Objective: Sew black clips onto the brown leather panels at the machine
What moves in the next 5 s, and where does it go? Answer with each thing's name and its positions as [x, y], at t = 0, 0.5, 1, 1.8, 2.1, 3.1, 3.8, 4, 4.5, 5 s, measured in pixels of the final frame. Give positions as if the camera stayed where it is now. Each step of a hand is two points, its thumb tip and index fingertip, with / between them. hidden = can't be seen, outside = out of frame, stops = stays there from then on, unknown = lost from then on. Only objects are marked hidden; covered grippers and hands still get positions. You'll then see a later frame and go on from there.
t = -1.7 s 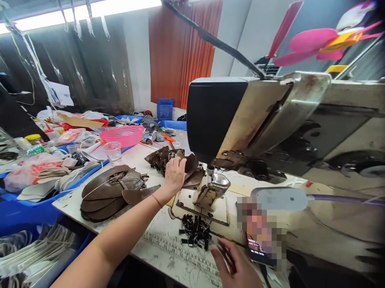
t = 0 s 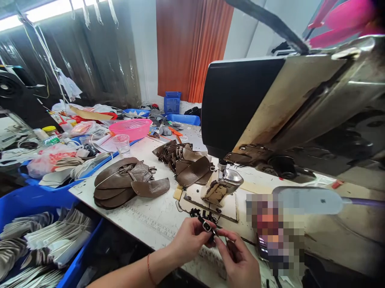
brown leather panel: [151, 188] [151, 188] [151, 188] [151, 188] [151, 188] [157, 184] [189, 258] [190, 262] [189, 262] [190, 258]
red-handled thread snips: [232, 249] [242, 247] [238, 251] [238, 249] [237, 249] [243, 253] [250, 243] [251, 241] [243, 238] [239, 236]
black clip with metal buckle: hidden [201, 223] [218, 236] [213, 243] [211, 240] [216, 243] [221, 240] [223, 236] [218, 239] [217, 239]
left hand: [218, 233]/[214, 229] [205, 222]/[202, 209] [218, 236]/[220, 233] [217, 245]/[215, 241] [211, 241]/[208, 239] [161, 188]/[158, 180] [201, 235]/[204, 232] [205, 241]/[207, 240] [214, 244]/[209, 236] [213, 242]/[208, 236]
right hand: [216, 239]/[217, 234] [225, 235]/[227, 233] [222, 242]/[220, 239] [215, 242]/[215, 241] [213, 241]/[213, 239] [219, 244]/[222, 249] [225, 237]/[229, 243] [226, 235]/[230, 240] [220, 234]/[225, 240] [218, 232]/[222, 240]

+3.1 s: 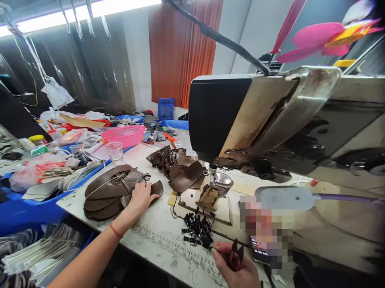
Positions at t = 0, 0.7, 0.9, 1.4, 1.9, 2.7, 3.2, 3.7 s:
brown leather panel: [152, 190] [184, 260] [186, 264] [185, 264] [185, 262] [190, 213] [195, 187] [196, 182]
red-handled thread snips: [236, 255] [242, 244] [243, 242] [235, 240] [231, 238] [224, 222] [231, 196] [235, 195]
black clip with metal buckle: [211, 247] [215, 243] [217, 240] [212, 243] [211, 243] [214, 198] [218, 175] [219, 175]
left hand: [156, 195]/[152, 186] [195, 240]/[198, 237] [199, 246]/[201, 245] [207, 248]/[203, 241] [206, 246]/[202, 241] [210, 199]/[209, 193] [215, 178]/[216, 169] [217, 177]/[217, 168]
right hand: [213, 248]/[216, 253] [218, 240]/[223, 246] [220, 238]/[224, 244] [214, 238]/[219, 244] [211, 235]/[216, 244] [232, 211]/[214, 201] [230, 191]/[219, 180] [227, 185]/[220, 178]

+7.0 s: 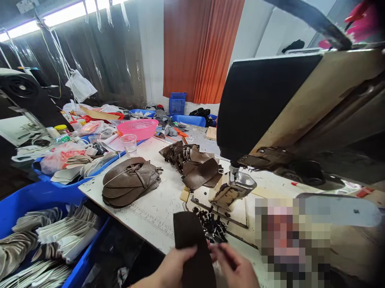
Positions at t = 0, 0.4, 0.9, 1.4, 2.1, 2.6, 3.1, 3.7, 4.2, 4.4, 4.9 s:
brown leather panel: [194, 248] [189, 229] [205, 224] [203, 222] [201, 224] [200, 223] [202, 224] [200, 220] [198, 219] [200, 219] [200, 204]
red-handled thread snips: hidden [244, 227] [238, 236] [240, 243] [244, 248] [248, 248] [252, 245] [262, 250] [251, 245] [250, 244] [248, 239]
black clip with metal buckle: hidden [230, 221] [224, 234] [220, 235] [223, 238] [220, 236] [228, 240] [232, 239] [226, 239] [226, 240] [225, 228]
left hand: [197, 243]/[207, 243] [198, 231]/[201, 222] [227, 234]/[222, 228] [222, 226]/[216, 222] [222, 241]/[218, 226] [219, 231]/[215, 225] [220, 237]/[224, 225] [221, 235]/[217, 222] [222, 237]/[217, 222] [223, 238]/[217, 220] [220, 224]/[215, 215]

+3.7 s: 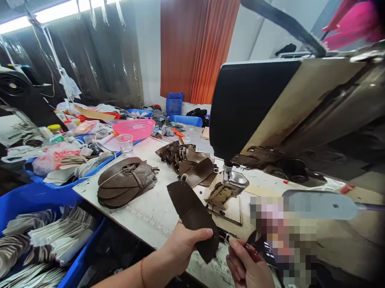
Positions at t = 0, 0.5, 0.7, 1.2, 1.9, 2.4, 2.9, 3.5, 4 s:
brown leather panel: [194, 219] [192, 218] [194, 218] [194, 203] [213, 171] [218, 169] [219, 170] [217, 169] [215, 166]
red-handled thread snips: [253, 246] [243, 241] [242, 240] [239, 235] [239, 200] [247, 197] stops
black clip with metal buckle: [225, 237] [219, 237] [218, 237] [218, 226] [229, 179] [234, 173] stops
left hand: [214, 232]/[211, 220] [214, 235]/[210, 221] [216, 236]/[210, 218] [213, 222]/[209, 214] [228, 178]/[225, 172] [233, 173]/[231, 163] [233, 174]/[232, 166] [233, 173]/[230, 165] [236, 170]/[227, 161]
right hand: [230, 236]/[235, 249] [222, 234]/[224, 242] [222, 235]/[224, 243] [218, 228]/[220, 221] [241, 194]/[228, 182] [242, 189]/[236, 179] unknown

